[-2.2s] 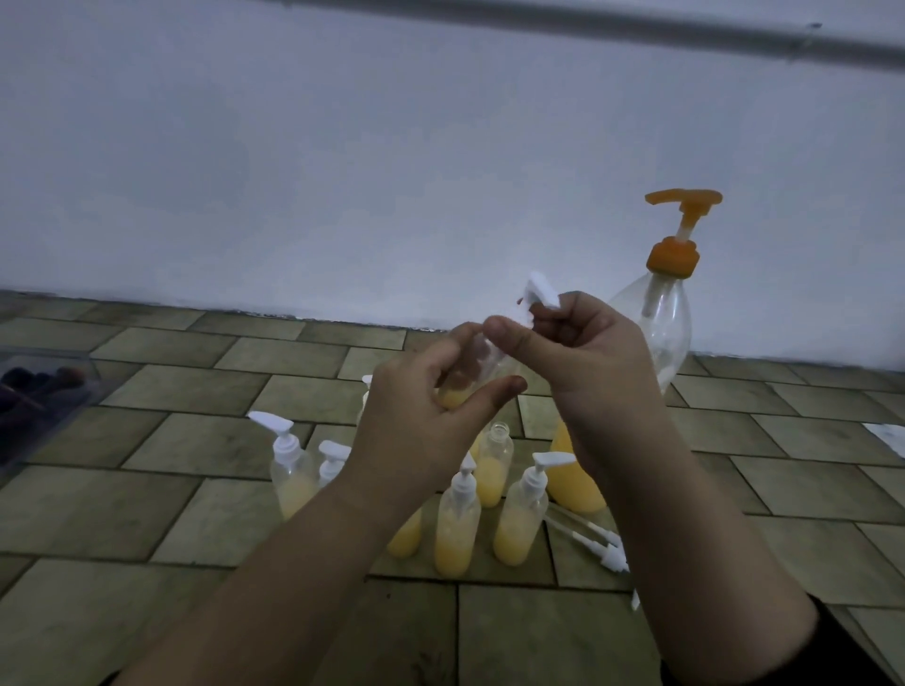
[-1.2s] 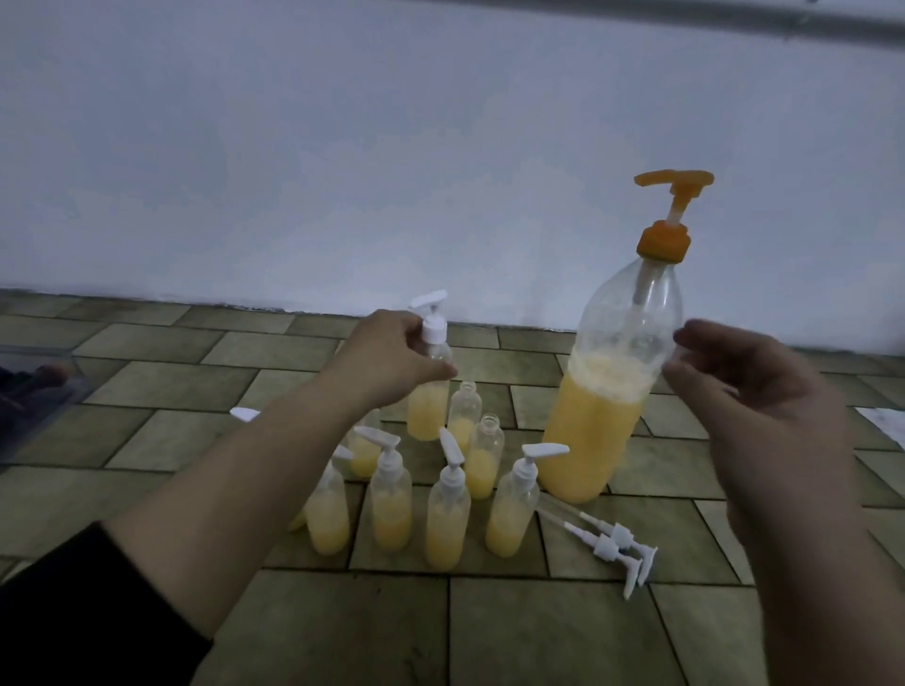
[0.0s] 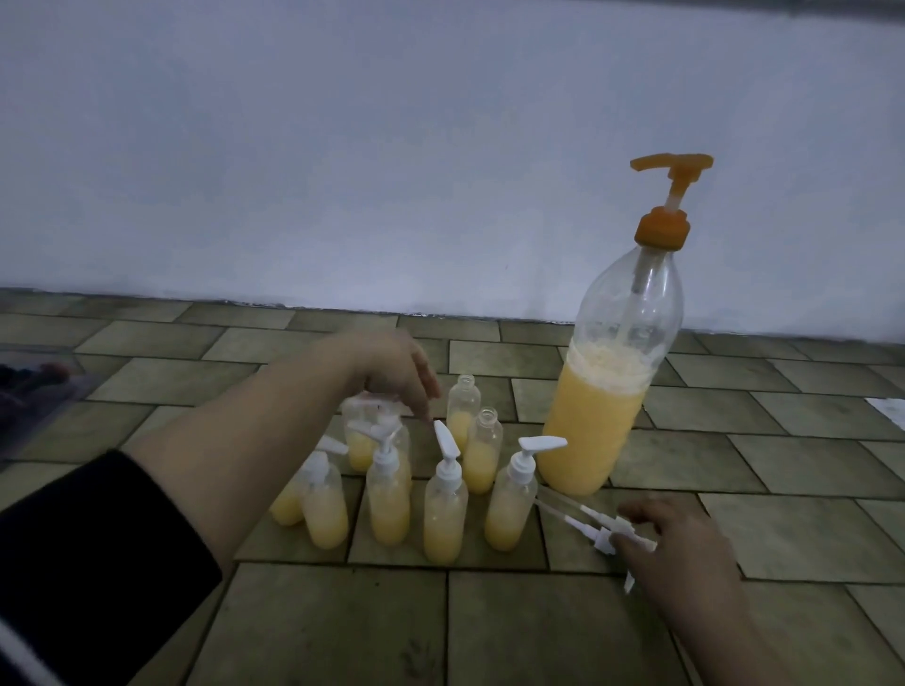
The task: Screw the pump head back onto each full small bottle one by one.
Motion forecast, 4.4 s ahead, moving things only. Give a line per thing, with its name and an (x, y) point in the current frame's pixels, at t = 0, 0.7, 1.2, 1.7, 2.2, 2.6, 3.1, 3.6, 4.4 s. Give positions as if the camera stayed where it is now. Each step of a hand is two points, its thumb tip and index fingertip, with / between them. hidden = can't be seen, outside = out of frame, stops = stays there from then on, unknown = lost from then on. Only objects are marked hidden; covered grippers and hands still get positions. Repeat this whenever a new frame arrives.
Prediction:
small clear bottle: (462, 410) (464, 411) (462, 412) (460, 350) (422, 326) (434, 351) (459, 358) (463, 364) (469, 361)
white pump head: (601, 540) (604, 533) (609, 505) (657, 440) (591, 295) (590, 296) (488, 282) (488, 296) (502, 298)
left hand: (434, 416)/(439, 400) (460, 422)/(472, 381) (472, 415)/(470, 386) (462, 336)/(450, 320) (448, 316)/(424, 276) (467, 358)/(447, 295) (497, 367)/(477, 299) (498, 376)/(484, 314) (504, 366)/(490, 302)
right hand: (603, 532)/(608, 510) (594, 536)/(595, 521) (597, 517)/(607, 504) (649, 454)/(655, 432) (602, 319)/(619, 278) (608, 331)/(601, 287) (501, 301)/(521, 246) (503, 320)/(501, 298) (501, 305)/(507, 309)

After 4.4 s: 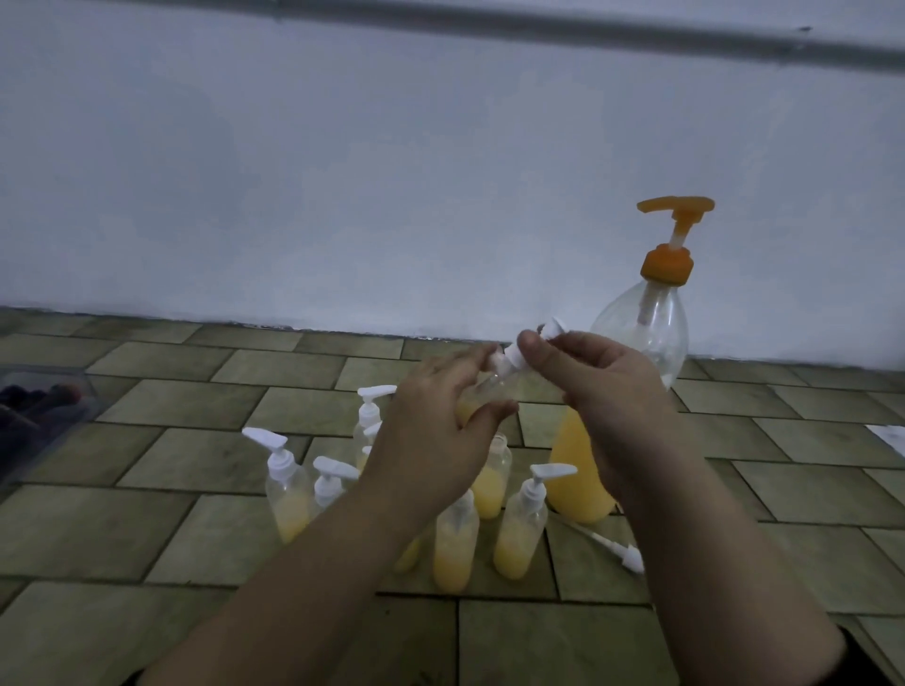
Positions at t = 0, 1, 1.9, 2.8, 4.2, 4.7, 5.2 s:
small clear bottle: (486, 392) (466, 402) (440, 436) stops
small clear bottle: (492, 478) (492, 478) (492, 478) (488, 383) (507, 373) (492, 375) (498, 375)
white pump head: (532, 342) (472, 334) hidden hidden hidden hidden hidden
white pump head: (631, 559) (631, 559) (632, 555) (694, 486) (546, 307) (524, 316) (531, 314)
left hand: (518, 396)/(504, 333) (490, 364)/(472, 359) (497, 398)/(502, 369) (502, 381)/(485, 340) (522, 382)/(517, 320) (528, 379)/(518, 339) (534, 380)/(530, 346)
right hand: (517, 338)/(521, 341) (730, 476)/(752, 414) (624, 559)/(631, 544) (673, 494)/(685, 473) (500, 324)/(528, 325) (520, 321)/(511, 300) (532, 328)/(518, 308)

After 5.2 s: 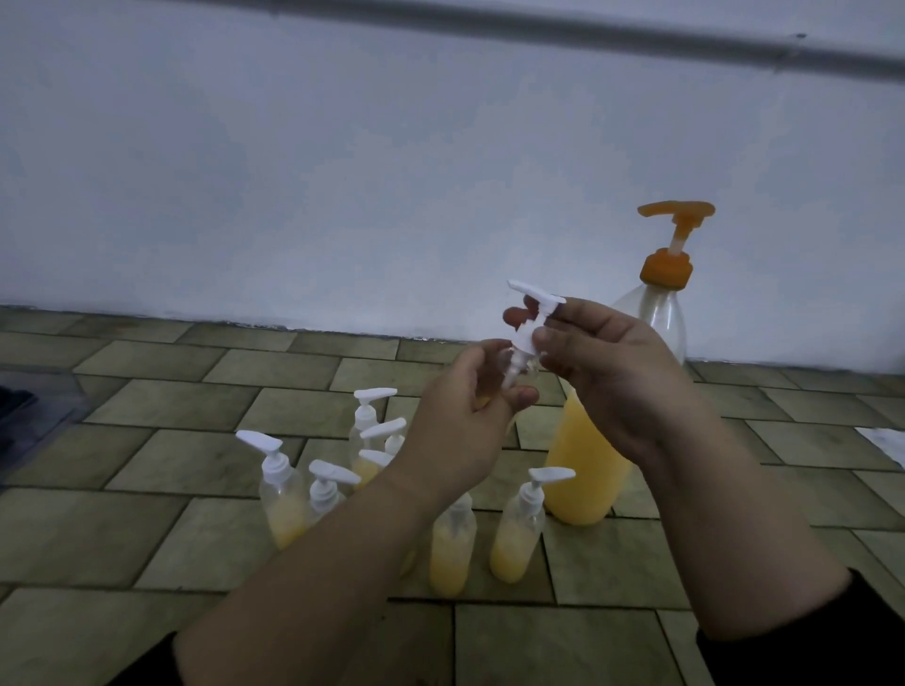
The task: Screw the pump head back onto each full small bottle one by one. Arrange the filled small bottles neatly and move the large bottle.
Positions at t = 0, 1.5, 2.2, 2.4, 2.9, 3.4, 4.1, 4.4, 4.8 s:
small clear bottle: (499, 379) (503, 400) (513, 458) (509, 468) (503, 477) stops
small clear bottle: (284, 508) (284, 508) (284, 508) (284, 508) (284, 508) (284, 508) (293, 465) (323, 397) (330, 395)
small clear bottle: (363, 451) (363, 451) (363, 451) (363, 451) (363, 451) (363, 451) (351, 442) (362, 389) (370, 395)
white pump head: (533, 318) (529, 334) (524, 407) (518, 420) (510, 429) hidden hidden hidden hidden
left hand: (534, 384)/(531, 350) (535, 402)/(521, 346) (265, 433)/(278, 407) (198, 452)/(214, 431) (165, 468)/(176, 449) (272, 556)/(266, 473) (308, 483)/(306, 447) (338, 403)/(327, 385) (346, 405)/(336, 382)
right hand: (534, 333)/(519, 312) (508, 353)/(513, 327) (514, 420)/(522, 404) (511, 434)/(516, 416) (517, 441)/(511, 426) (434, 377)/(427, 339) (356, 436)/(357, 415) (361, 391)/(366, 364) (368, 387)/(374, 359)

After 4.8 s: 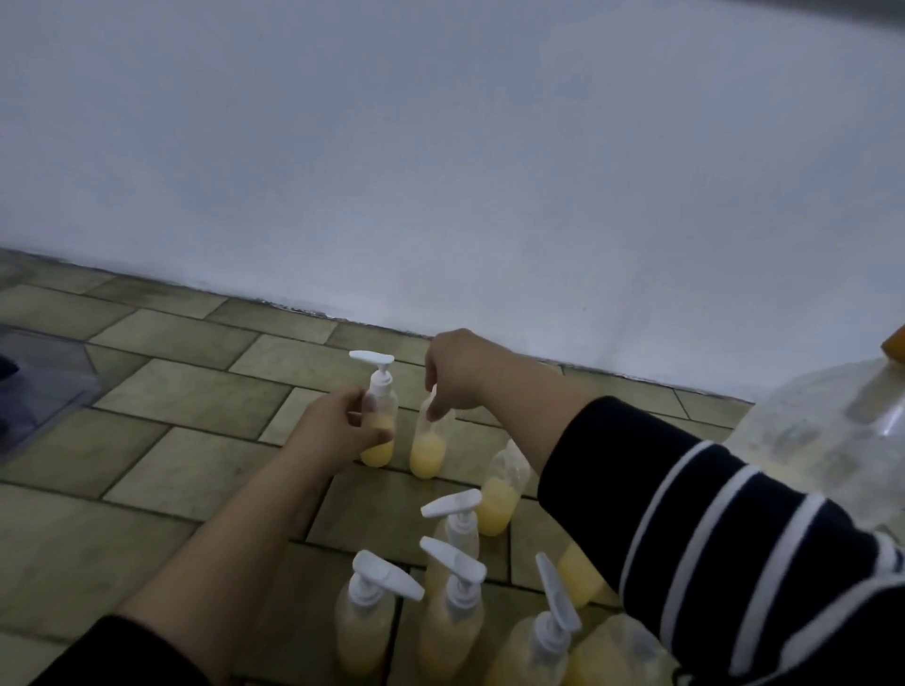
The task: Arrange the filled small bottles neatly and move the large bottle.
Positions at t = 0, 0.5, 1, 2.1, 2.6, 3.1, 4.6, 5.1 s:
small clear bottle: (452, 540) (452, 540) (452, 540) (452, 540) (452, 540) (452, 540) (430, 491) (425, 489)
small clear bottle: (501, 492) (501, 492) (501, 492) (501, 475) (494, 461) (500, 511) stops
small clear bottle: (580, 573) (580, 573) (580, 573) (548, 480) (536, 468) (536, 492) stops
small clear bottle: (363, 628) (363, 628) (363, 628) (363, 628) (363, 628) (363, 628) (345, 501) (358, 473)
white pump head: (458, 509) (458, 509) (458, 509) (458, 509) (458, 509) (458, 509) (448, 429) (433, 424)
white pump head: (527, 438) (527, 438) (527, 438) (515, 415) (501, 398) stops
white pump head: hidden (623, 518) (623, 518) (561, 423) (549, 411) stops
left hand: (392, 430)/(381, 398) (327, 429)/(324, 415) (448, 484)/(473, 449) (505, 477)/(495, 435) (494, 459)/(482, 407) (453, 457)/(450, 426) (363, 522)/(353, 477) (373, 488)/(361, 447)
right hand: (423, 417)/(431, 378) (572, 301)/(571, 266) (649, 544)/(645, 478) (541, 446)/(554, 434) (535, 437)/(542, 420) (574, 413)/(588, 348) (423, 502)/(435, 468) (423, 486)/(444, 460)

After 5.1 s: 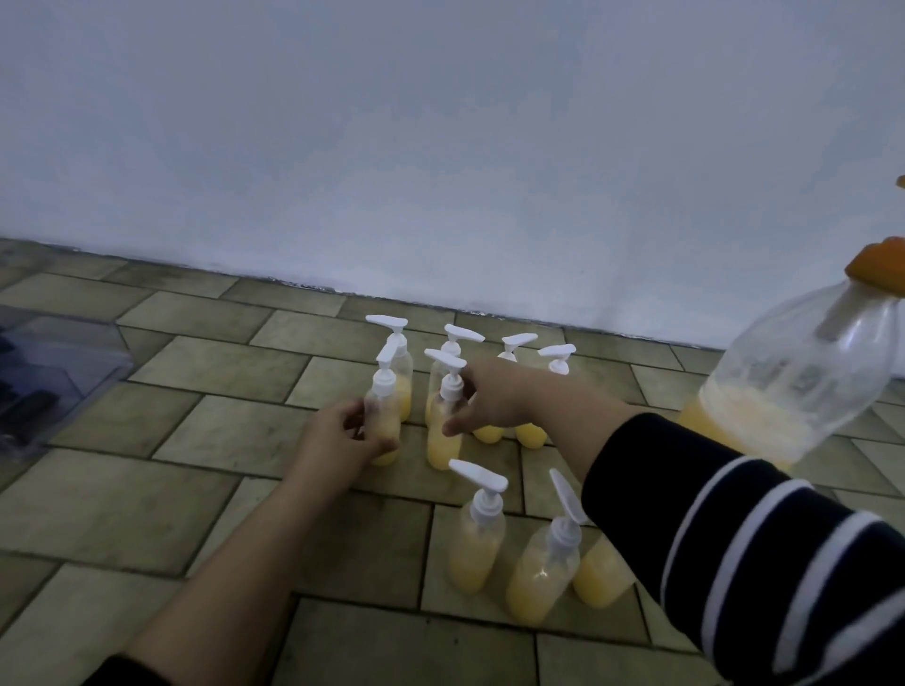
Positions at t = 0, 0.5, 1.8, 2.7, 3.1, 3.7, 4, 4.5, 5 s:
small clear bottle: (477, 546) (477, 546) (482, 527) (501, 440) (540, 463) stops
small clear bottle: (543, 576) (543, 576) (536, 537) (551, 444) (570, 462) stops
small clear bottle: (604, 571) (604, 571) (604, 571) (604, 571) (604, 571) (617, 564) (615, 558) (462, 489) (471, 492)
left hand: (397, 436)/(383, 401) (403, 449)/(387, 406) (499, 541)/(484, 497) (506, 453)/(482, 431) (483, 514)/(484, 502) (655, 602)/(621, 511) (640, 577)/(609, 510) (479, 491)/(450, 446) (485, 501)/(452, 444)
right hand: (443, 430)/(462, 404) (461, 433)/(461, 398) (507, 555)/(540, 511) (529, 466)/(562, 440) (509, 613)/(533, 530) outside outside/(723, 655) (682, 666)/(670, 670) (677, 682)/(669, 663)

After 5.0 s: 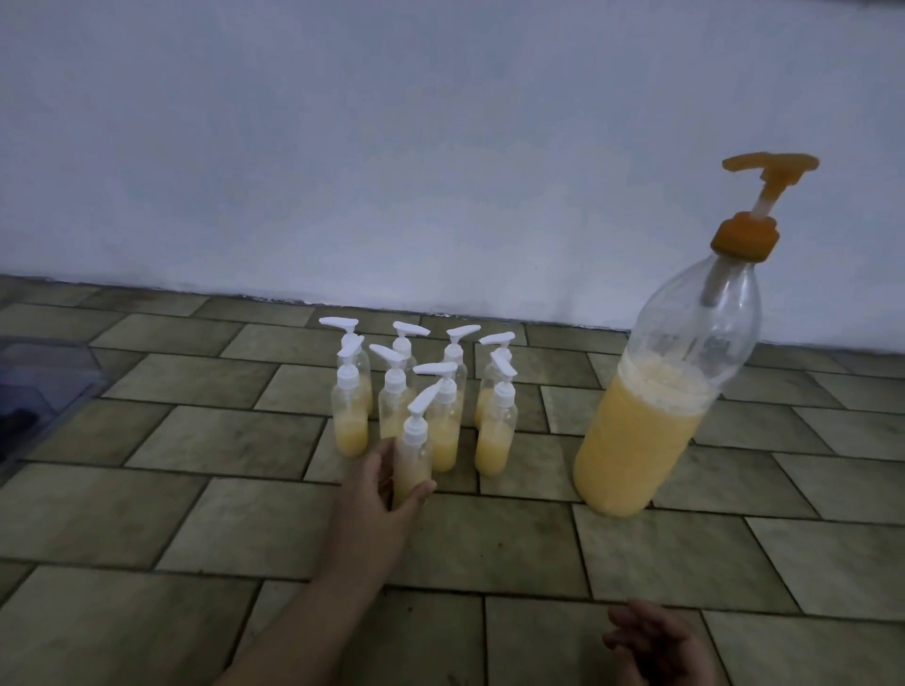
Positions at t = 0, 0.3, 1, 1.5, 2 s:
large bottle with orange pump: (669, 379) (669, 379) (677, 374) (627, 357) (609, 332)
small clear bottle: (412, 467) (444, 453) stops
left hand: (432, 479)/(402, 430) (497, 451)/(450, 375) (712, 411)/(643, 338) (657, 387)/(595, 324) (629, 355)/(573, 304)
right hand: (620, 633)/(605, 613) (656, 593)/(727, 525) (600, 456)/(676, 409) (564, 436)/(622, 403) (541, 429)/(597, 394)

